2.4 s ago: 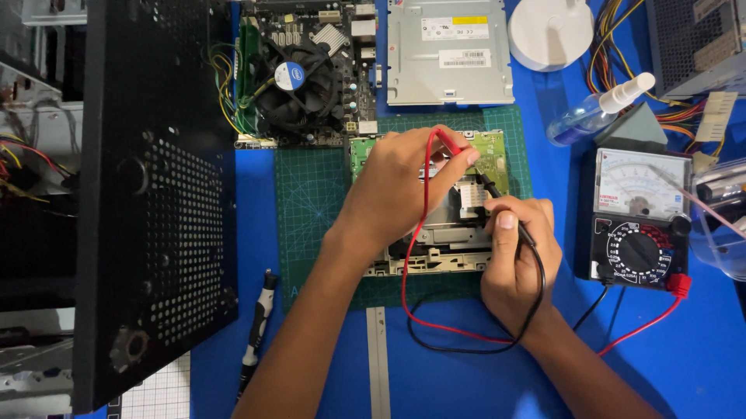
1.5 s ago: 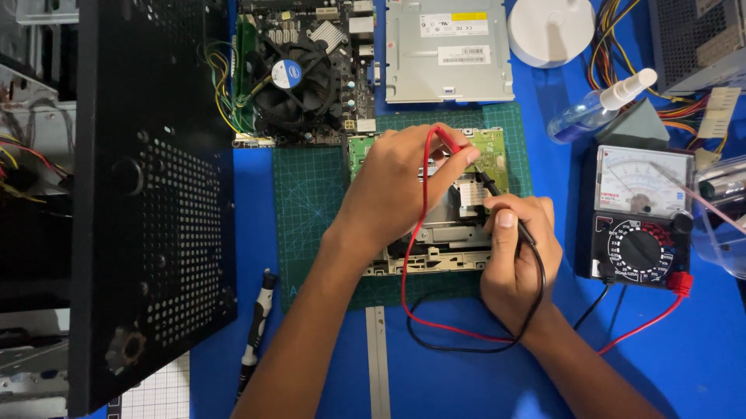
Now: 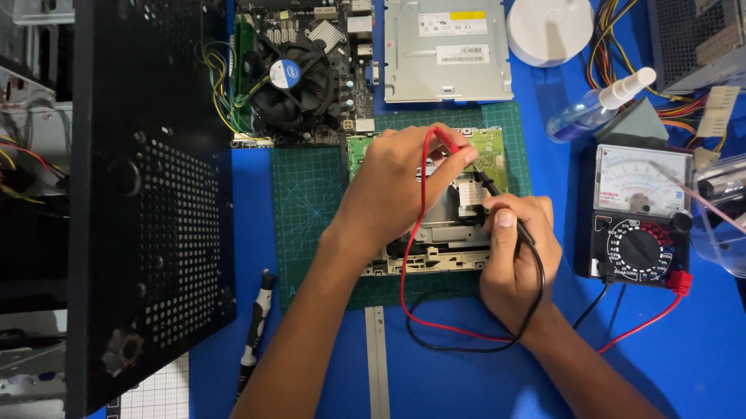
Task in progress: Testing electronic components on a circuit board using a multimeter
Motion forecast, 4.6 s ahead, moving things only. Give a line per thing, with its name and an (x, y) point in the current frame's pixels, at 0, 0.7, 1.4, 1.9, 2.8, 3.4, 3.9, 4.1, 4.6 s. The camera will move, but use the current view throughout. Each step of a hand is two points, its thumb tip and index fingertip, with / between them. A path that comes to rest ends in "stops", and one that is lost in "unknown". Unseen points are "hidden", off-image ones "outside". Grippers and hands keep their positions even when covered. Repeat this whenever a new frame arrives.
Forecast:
black multimeter probe: (493, 190) (492, 190) (490, 190) (488, 191) (485, 192) (480, 196) stops
right hand: (507, 208)/(487, 203) (508, 208)/(486, 204) (502, 209)/(483, 205) (500, 209)/(481, 207) (493, 211)/(473, 209) (475, 219)/(461, 212) (469, 220)/(457, 206) stops

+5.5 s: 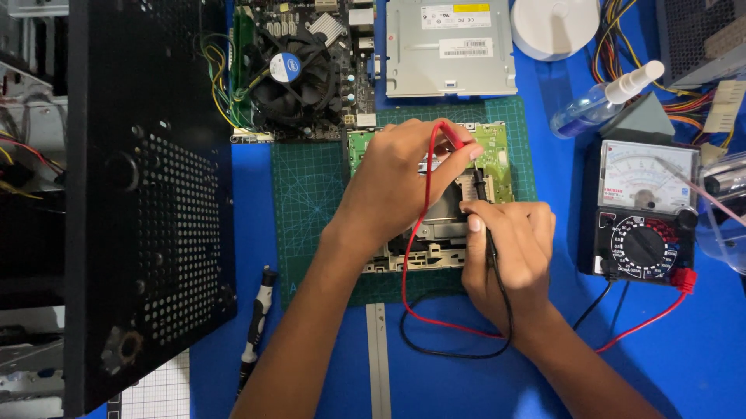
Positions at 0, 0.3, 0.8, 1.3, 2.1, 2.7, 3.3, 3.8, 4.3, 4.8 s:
right hand: (474, 217)/(460, 207) (474, 217)/(460, 205) (474, 217)/(460, 208) (474, 217)/(460, 207) (477, 220)/(463, 209) (477, 220)/(462, 210) (493, 217)/(477, 196) (499, 212)/(478, 198) stops

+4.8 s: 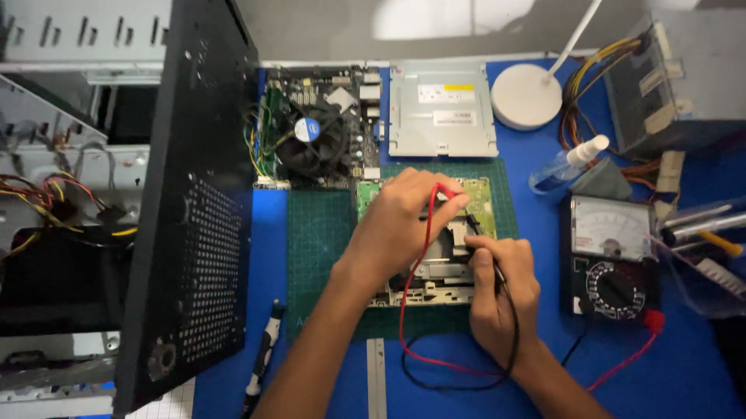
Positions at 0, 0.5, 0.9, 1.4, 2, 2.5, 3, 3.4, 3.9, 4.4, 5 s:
red multimeter probe: (446, 192) (439, 183) (435, 180) (434, 179) (432, 177) (434, 180) (436, 181) (440, 182) (443, 181) (434, 179) (431, 177)
black multimeter probe: (478, 232) (487, 230) (479, 226) (468, 223) (468, 221) (467, 222) (467, 222) (467, 221) (498, 220) (492, 214) (486, 212)
left hand: (463, 202)/(457, 197) (456, 192)/(452, 189) (451, 186)/(446, 189) (450, 186)/(446, 187) (445, 185)/(443, 186) (445, 186)/(446, 187) (448, 189)/(451, 178) (450, 192)/(449, 175) (451, 191)/(452, 179) (449, 188)/(447, 182) (446, 186)/(443, 183)
right hand: (485, 254)/(468, 243) (494, 252)/(505, 222) (480, 250)/(475, 227) (476, 248)/(467, 225) (474, 248)/(465, 225) (473, 248)/(465, 224) (473, 248)/(462, 224) (475, 246)/(464, 223) (500, 248)/(503, 211) (505, 240)/(496, 208) (500, 239)/(492, 209)

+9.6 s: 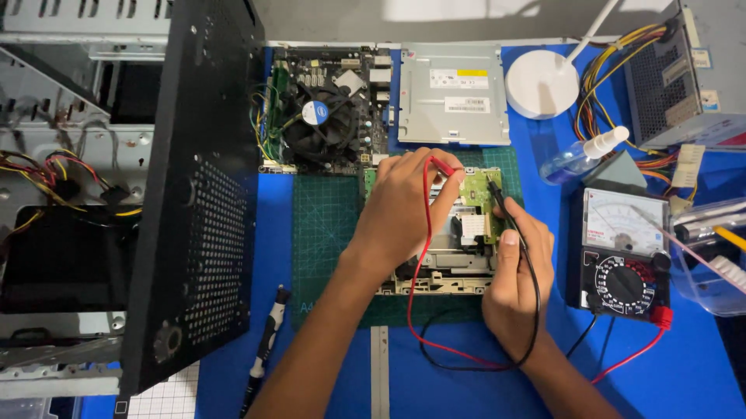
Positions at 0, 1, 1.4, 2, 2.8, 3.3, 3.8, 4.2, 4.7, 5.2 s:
right hand: (513, 231)/(510, 198) (500, 231)/(512, 196) (494, 230)/(510, 197) (495, 231)/(509, 198) (514, 232)/(517, 200) (514, 233)/(512, 201) (515, 236)/(510, 203) (515, 237)/(512, 202) (519, 233)/(508, 203) (522, 233)/(515, 203)

